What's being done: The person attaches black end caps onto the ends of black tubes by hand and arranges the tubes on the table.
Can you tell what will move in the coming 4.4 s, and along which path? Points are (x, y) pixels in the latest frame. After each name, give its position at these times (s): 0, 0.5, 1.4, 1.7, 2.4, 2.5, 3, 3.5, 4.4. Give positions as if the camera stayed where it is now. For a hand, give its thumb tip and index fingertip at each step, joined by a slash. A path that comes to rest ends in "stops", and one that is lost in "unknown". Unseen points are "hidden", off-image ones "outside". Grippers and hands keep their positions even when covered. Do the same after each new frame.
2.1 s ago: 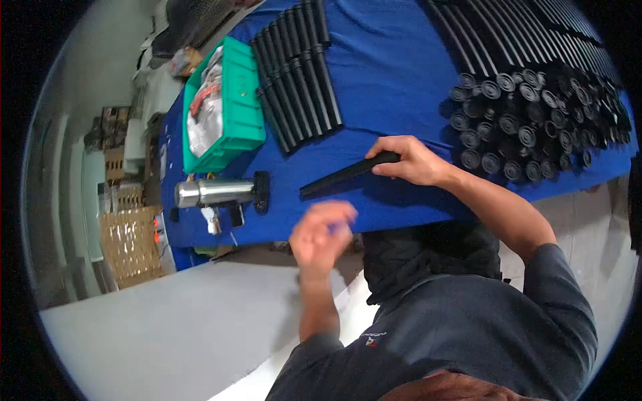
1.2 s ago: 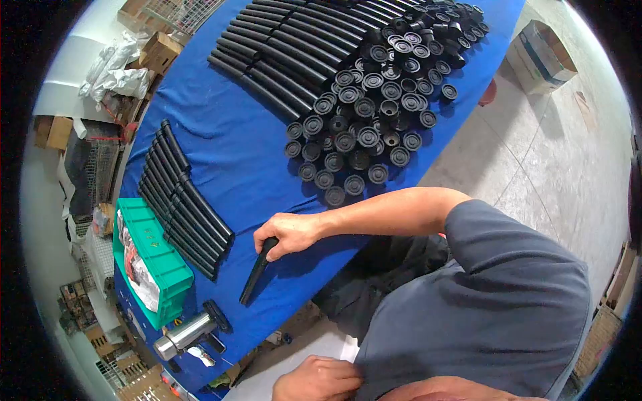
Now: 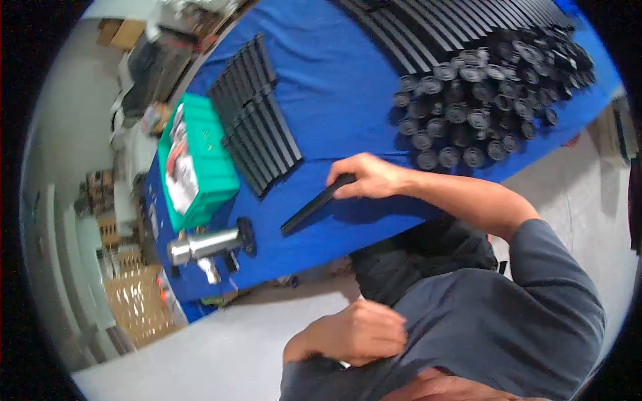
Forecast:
black tube with end cap: (317, 204) (326, 197) (323, 197) (320, 194) (293, 115) (293, 116) (294, 117) (291, 113) (288, 125)
left hand: (390, 357)/(394, 348) (316, 216)/(296, 197) (311, 219)/(303, 208) (309, 219)/(299, 206) (299, 116)/(292, 102) (298, 117)/(291, 103) (299, 121)/(293, 106) (295, 114)/(289, 100) (281, 123)/(271, 109)
right hand: (337, 198)/(332, 187) (340, 196)/(333, 186) (335, 193)/(330, 180) (333, 187)/(327, 166) (341, 210)/(335, 196) stops

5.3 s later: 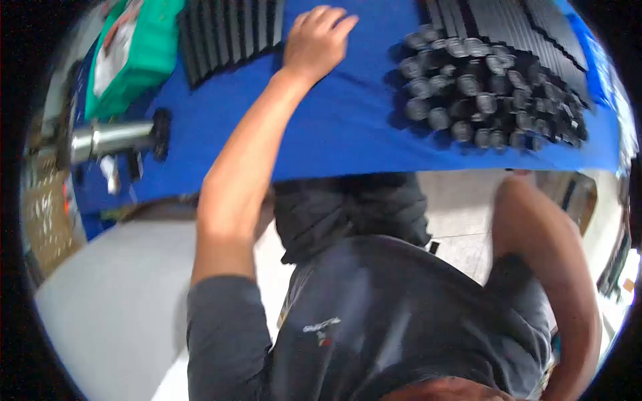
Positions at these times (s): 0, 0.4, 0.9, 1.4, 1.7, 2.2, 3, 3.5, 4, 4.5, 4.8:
left hand: (343, 29)/(349, 20) (332, 6)/outside outside (343, 8)/(334, 0) (343, 9)/(336, 3) (343, 9)/(337, 4) (348, 10)/(340, 6) (351, 11)/(343, 9) (349, 9)/(344, 7) (347, 8)/(341, 8) (341, 8)/(338, 9)
right hand: (584, 285)/(576, 264) (588, 80)/(590, 83) (591, 98)/(593, 100) (591, 94)/(593, 94) (591, 95)/(593, 94) unknown

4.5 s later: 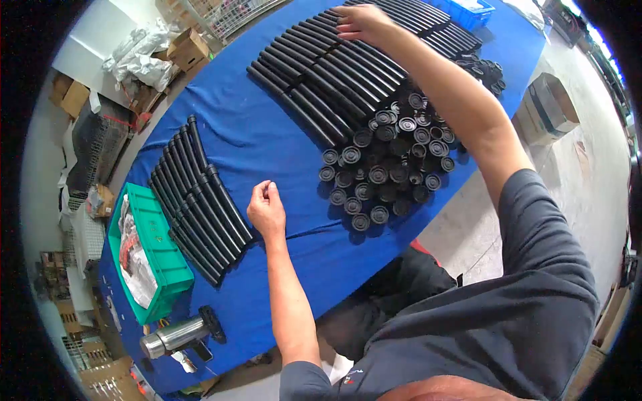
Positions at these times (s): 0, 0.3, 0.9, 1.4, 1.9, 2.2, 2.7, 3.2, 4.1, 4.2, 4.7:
bunch of black tubes: (376, 28) (376, 28) (376, 28) (376, 28) (371, 30) (372, 28) (364, 17) (290, 141) (263, 301) stops
right hand: (333, 8)/(337, 16) (419, 22)/(419, 37) (410, 26)/(408, 35) (412, 24)/(406, 35) (406, 23)/(402, 35) (402, 21)/(402, 28) (396, 18)/(394, 17) (305, 51)/(302, 66) (231, 277)/(240, 270) (227, 275)/(232, 268) (236, 271)/(233, 268)

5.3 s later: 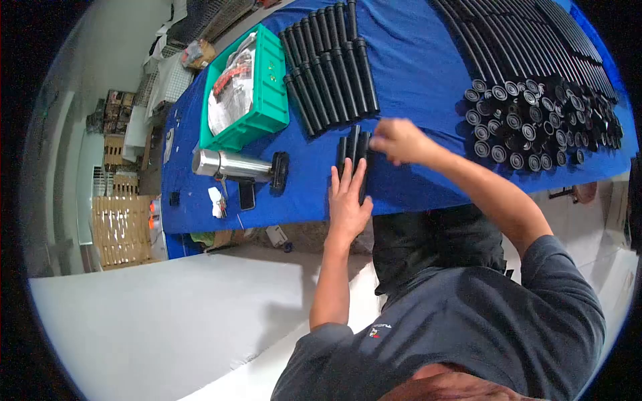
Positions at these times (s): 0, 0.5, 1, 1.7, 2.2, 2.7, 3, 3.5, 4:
bunch of black tubes: (351, 165) (355, 168) (351, 162) (345, 181) (337, 188) (336, 192) (333, 195) (336, 194) (339, 191)
plain black tube: hidden (372, 169) (368, 162) (363, 167) (359, 175) (365, 170) (367, 166) (341, 132) (341, 136)
left hand: (370, 199)/(363, 161) (387, 195)/(365, 162) (380, 177)/(356, 153) (362, 184)/(349, 166) (350, 186)/(346, 171) (351, 182)/(340, 170) (338, 171)/(331, 158) (344, 152)/(338, 141) (313, 151)/(299, 139)
right hand: (372, 144)/(378, 140) (368, 139)/(377, 129) (361, 142)/(374, 133) (361, 172)/(368, 160) (373, 226)/(361, 181) (390, 215)/(372, 181) (390, 201)/(376, 172) (370, 133)/(357, 128) (366, 137)/(366, 128)

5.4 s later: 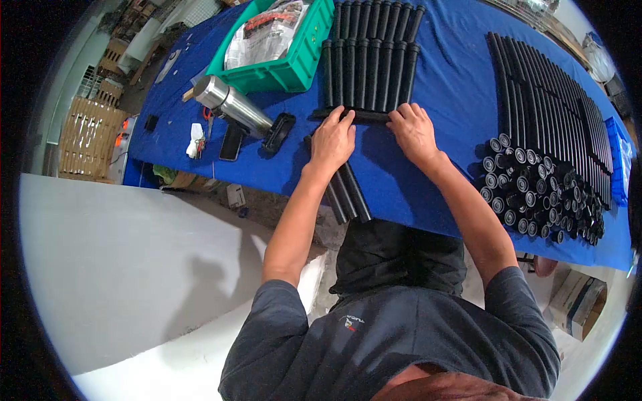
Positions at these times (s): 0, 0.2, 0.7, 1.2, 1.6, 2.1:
bunch of black tubes: (340, 178) (340, 178) (340, 178) (349, 164) (367, 152) (371, 156)
plain black tube: (361, 115) (360, 114) (362, 114) (388, 158) (389, 155) (388, 164)
left hand: (352, 126)/(350, 112) (351, 124)/(350, 110) (338, 126)/(334, 109) (369, 183)/(365, 151) (377, 167)/(381, 147) (386, 163)/(393, 149)
right hand: (391, 125)/(393, 118) (390, 123)/(394, 119) (390, 122)/(395, 119) (401, 193)/(408, 167) (379, 200)/(395, 170) (441, 185)/(443, 159)

